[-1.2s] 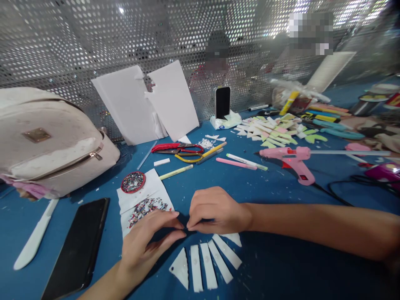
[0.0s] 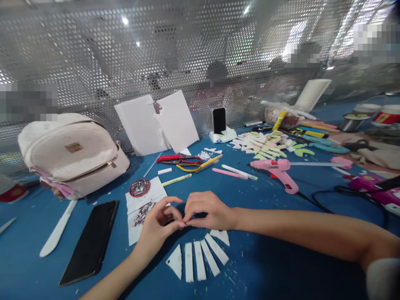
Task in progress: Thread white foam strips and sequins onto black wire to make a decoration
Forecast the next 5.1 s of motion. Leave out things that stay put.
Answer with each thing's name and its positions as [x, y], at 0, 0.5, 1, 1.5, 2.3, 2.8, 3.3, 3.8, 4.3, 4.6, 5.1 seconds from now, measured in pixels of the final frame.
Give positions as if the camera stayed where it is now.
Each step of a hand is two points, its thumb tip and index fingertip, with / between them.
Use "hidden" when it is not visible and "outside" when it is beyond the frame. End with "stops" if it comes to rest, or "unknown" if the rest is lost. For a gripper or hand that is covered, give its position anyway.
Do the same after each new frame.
thin black wire: [186, 225] [186, 219] [186, 209] [185, 207] [186, 203] [184, 204] [185, 201] [189, 192] [188, 185] [185, 185] [179, 209]
left hand: [186, 221]/[182, 203] [187, 212]/[182, 231] [183, 208]/[186, 213] [181, 205]/[183, 209] [178, 200]/[182, 203] [179, 202]/[182, 205] [186, 204]/[188, 197] [188, 209]/[189, 207] [184, 206]/[185, 202] [177, 201]/[175, 203] [178, 204]/[182, 209]
right hand: [185, 225]/[185, 224] [186, 218]/[186, 219] [186, 204]/[187, 205] [187, 205]/[187, 206] [189, 193]/[185, 201] [184, 203]/[185, 204] [186, 200]/[189, 202] [191, 170]/[193, 173] [198, 154]/[201, 158] [199, 151]/[201, 156] [184, 212]/[185, 212]

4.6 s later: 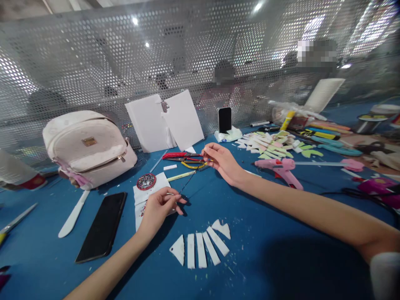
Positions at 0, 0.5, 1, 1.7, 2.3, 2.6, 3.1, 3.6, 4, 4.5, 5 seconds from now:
white foam fishbone decoration: [201, 247] [201, 247] [201, 247] [200, 245] [204, 238] [202, 240] [202, 240] [204, 241] [204, 241] [204, 239] [205, 232]
thin black wire: [189, 179] [184, 201] [192, 205] [195, 206] [199, 228] [193, 231] [193, 231] [205, 246] [206, 240] [205, 235] [195, 220]
left hand: [182, 195]/[180, 196] [183, 197]/[186, 202] [182, 198]/[184, 201] [184, 256]/[185, 235] [192, 231]/[193, 210] [190, 233]/[192, 212] [188, 235]/[191, 213] [191, 238]/[194, 215] [196, 229]/[193, 205] [188, 217]/[191, 221] [187, 217]/[187, 222]
right hand: [204, 148]/[206, 153] [189, 203]/[189, 204] [187, 199]/[189, 200] [188, 200]/[191, 199] [204, 241]/[206, 240] [198, 243]/[200, 243] [198, 243]/[198, 242] [197, 240]/[199, 239] [199, 233]/[199, 232] [199, 229]/[198, 229] [199, 220]/[199, 220]

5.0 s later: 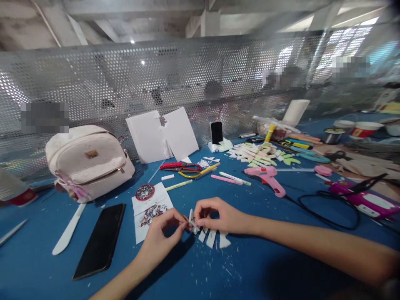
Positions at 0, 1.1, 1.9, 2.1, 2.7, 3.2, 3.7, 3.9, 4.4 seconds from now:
white foam fishbone decoration: [204, 235] [192, 236] [198, 248] [198, 250] [197, 256] [192, 249] stops
thin black wire: [194, 225] [189, 225] [196, 236] [196, 239] [195, 242] [187, 236] [191, 237] [193, 236] [195, 235]
left hand: [187, 222]/[186, 228] [184, 205]/[180, 209] [186, 207]/[182, 215] [186, 208]/[181, 216] [192, 215]/[184, 219] [188, 214]/[182, 219] [185, 211]/[180, 217] [181, 207]/[177, 216] [178, 205]/[174, 212]
right hand: [197, 224]/[198, 225] [197, 223]/[198, 222] [201, 230]/[200, 232] [201, 231]/[201, 234] [201, 237]/[199, 237] [195, 233]/[195, 232] [196, 233]/[194, 232] [197, 231]/[194, 232] [193, 230]/[195, 231]

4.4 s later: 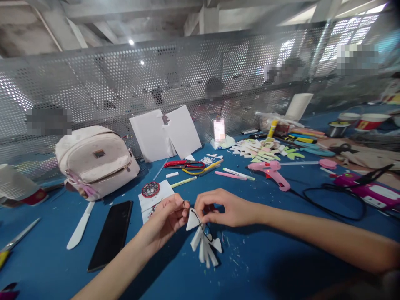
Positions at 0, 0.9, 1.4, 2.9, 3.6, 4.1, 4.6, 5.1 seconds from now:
white foam fishbone decoration: [202, 238] [200, 231] [200, 232] [202, 221] [204, 219] [205, 222] stops
thin black wire: [202, 227] [200, 223] [200, 225] [200, 208] [197, 207] [189, 203] [197, 212] [200, 218]
left hand: [185, 199]/[182, 206] [189, 213]/[189, 212] [187, 211]/[191, 214] [184, 201]/[182, 204] [174, 194]/[173, 195] [178, 196]/[176, 193] [189, 208]/[187, 205] [194, 219]/[192, 217]
right hand: [201, 222]/[203, 223] [201, 220]/[202, 221] [201, 222]/[203, 222] [203, 207]/[205, 210] [203, 206]/[203, 208] [203, 207]/[203, 208] [202, 202]/[202, 203] [203, 211]/[204, 211]

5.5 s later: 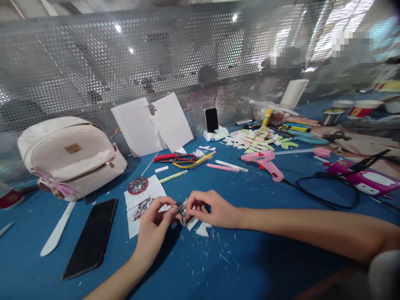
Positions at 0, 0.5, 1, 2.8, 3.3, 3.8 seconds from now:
thin black wire: [181, 212] [178, 212] [175, 212] [183, 223] [183, 224] [186, 217]
left hand: [177, 207]/[175, 205] [170, 203]/[167, 200] [168, 202]/[167, 199] unknown
right hand: [190, 214]/[189, 213] [191, 217]/[186, 216] [191, 215]/[188, 214] [187, 228]/[188, 226] [187, 228]/[189, 226] [188, 217]/[189, 216]

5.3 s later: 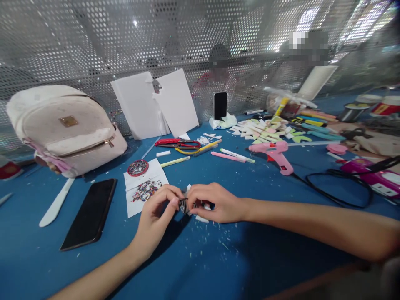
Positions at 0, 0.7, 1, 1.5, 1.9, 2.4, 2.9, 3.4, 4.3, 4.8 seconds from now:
thin black wire: [184, 203] [186, 204] [188, 201] [190, 211] [192, 212] [190, 204] [189, 201] stops
left hand: [179, 196]/[179, 211] [180, 195]/[183, 203] [186, 201]/[187, 197] [191, 205]/[184, 188] [193, 206]/[188, 190] [187, 202]/[189, 204] [186, 201]/[188, 204] [186, 202]/[188, 204] [185, 199]/[188, 205] [184, 198]/[189, 203]
right hand: [191, 213]/[191, 213] [192, 209]/[192, 209] [194, 202]/[193, 202] [193, 214]/[192, 214] [193, 206]/[194, 209] [192, 198]/[194, 201] [192, 196]/[194, 199] [192, 195]/[194, 199] [192, 195]/[195, 198] [192, 191]/[194, 195]

